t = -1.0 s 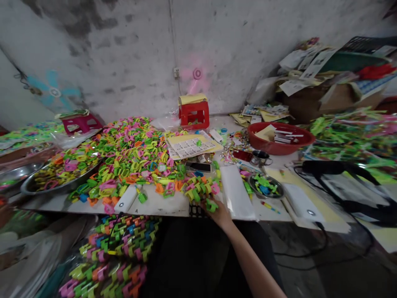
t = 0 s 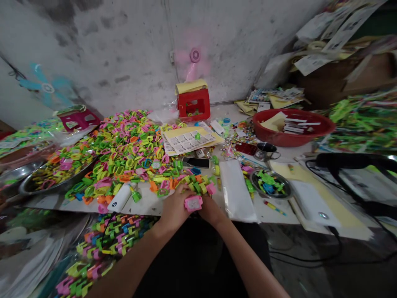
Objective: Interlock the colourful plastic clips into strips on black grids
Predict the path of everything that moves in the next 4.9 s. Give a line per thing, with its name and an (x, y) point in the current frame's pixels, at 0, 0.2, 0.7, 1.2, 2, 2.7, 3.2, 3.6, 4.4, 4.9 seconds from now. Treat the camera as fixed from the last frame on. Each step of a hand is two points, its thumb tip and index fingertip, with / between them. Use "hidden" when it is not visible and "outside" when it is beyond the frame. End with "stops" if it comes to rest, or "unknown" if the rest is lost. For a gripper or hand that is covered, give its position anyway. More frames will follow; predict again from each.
black grid with colourful clips: (197, 192) (199, 191) (198, 189) (195, 198) (201, 195) (200, 192) (201, 193) (203, 194) (191, 198) (191, 198)
pink plastic clip: (193, 203) (192, 203) (197, 204) (207, 247) (209, 206) (202, 199) (199, 200) (201, 198) stops
green plastic clip: hidden hidden hidden hidden hidden hidden hidden hidden (158, 197) (199, 239)
left hand: (194, 205)/(197, 196) (193, 205)/(193, 195) (190, 201)/(198, 193) (209, 253)/(210, 232) (191, 195)/(197, 192) (200, 201)/(202, 188) (196, 201)/(200, 187) (201, 198)/(202, 187) (159, 198)/(159, 198) (179, 234)/(186, 221)
right hand: (197, 205)/(191, 200) (198, 204)/(193, 199) (199, 205)/(192, 198) (193, 250)/(191, 250) (201, 206)/(203, 205) (203, 205)/(200, 202) (200, 207)/(194, 204) (201, 206)/(196, 205) (202, 222)/(203, 219) (184, 241)/(185, 242)

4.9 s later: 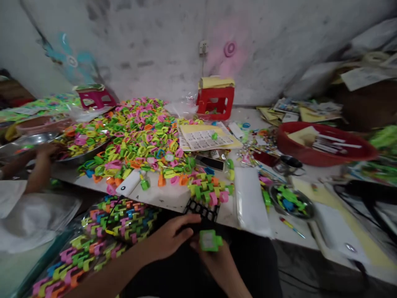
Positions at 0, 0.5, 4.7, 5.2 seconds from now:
green plastic clip: (210, 241) (241, 214) hidden hidden
green plastic clip: hidden hidden (175, 217) (184, 199)
left hand: (193, 232)/(200, 220) (202, 243)/(208, 226) (178, 226)/(180, 212) (197, 205)/(194, 204)
right hand: (194, 239)/(193, 240) (222, 208)/(222, 210) (214, 257)/(212, 238) (209, 243)/(207, 224)

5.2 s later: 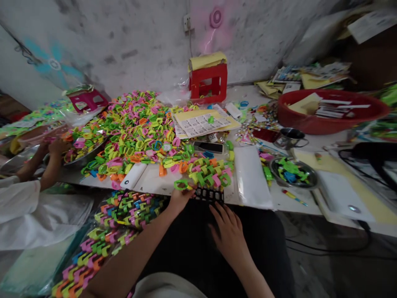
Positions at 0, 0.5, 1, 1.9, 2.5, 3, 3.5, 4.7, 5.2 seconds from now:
green plastic clip: (182, 185) (184, 192) (190, 185) (191, 184) (190, 183) hidden hidden hidden hidden
orange plastic clip: hidden hidden hidden (162, 211) (214, 196) (200, 190) (194, 187) (195, 185) (201, 188)
left hand: (197, 189)/(195, 189) (192, 193)/(192, 192) (195, 191)/(194, 191) (157, 215)/(165, 205) (195, 187)/(190, 179) (200, 199)/(193, 175) (196, 187)/(197, 173) (202, 187)/(199, 171) (204, 187)/(202, 173)
right hand: (214, 222)/(210, 206) (211, 220)/(208, 206) (210, 218)/(208, 204) (182, 225)/(179, 207) (200, 194)/(201, 193) (198, 194)/(194, 192) (198, 190)/(194, 190) (198, 192)/(196, 190) (199, 192)/(197, 191)

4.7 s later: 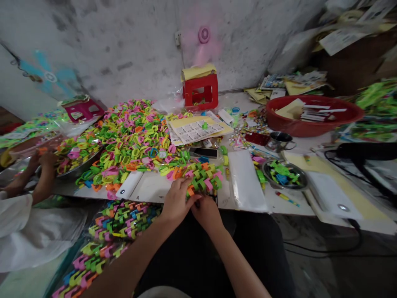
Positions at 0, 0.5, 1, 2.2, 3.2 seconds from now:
left hand: (198, 193)/(194, 177) (199, 193)/(197, 178) (196, 191)/(195, 178) (167, 155)/(160, 146) (163, 170)/(167, 164)

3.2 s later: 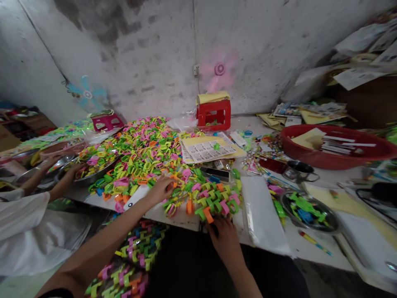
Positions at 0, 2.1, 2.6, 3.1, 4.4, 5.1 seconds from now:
black grid with colourful clips: (216, 204) (220, 202) (220, 204) (221, 201) (216, 211) (222, 210)
orange plastic clip: (173, 184) (214, 219) (215, 215) (215, 213) (217, 218) hidden
yellow plastic clip: hidden hidden hidden hidden (176, 232) (239, 235)
left hand: (173, 187)/(177, 182) (220, 223)/(216, 210) (222, 217)/(216, 210) (220, 214)/(212, 211) (174, 226)/(179, 225) (224, 223)/(222, 214)
right hand: (210, 223)/(208, 218) (217, 226)/(212, 223) (217, 222)/(214, 219) (217, 223)/(212, 220) (191, 240)/(188, 225) (222, 226)/(222, 227)

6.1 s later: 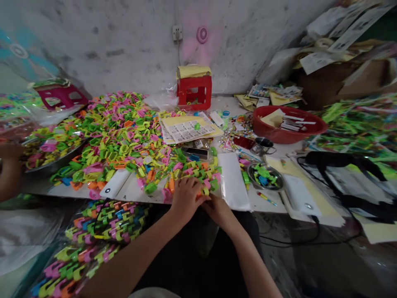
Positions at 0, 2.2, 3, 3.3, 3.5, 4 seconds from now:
left hand: (208, 195)/(204, 187) (213, 193)/(208, 186) (179, 170)/(179, 161) (186, 169)/(188, 162) (190, 169)/(188, 162) (174, 186)/(171, 180)
right hand: (203, 201)/(200, 198) (205, 198)/(200, 198) (209, 196)/(219, 182) (216, 179)/(219, 167) (216, 176)/(215, 166) (216, 212)/(214, 207)

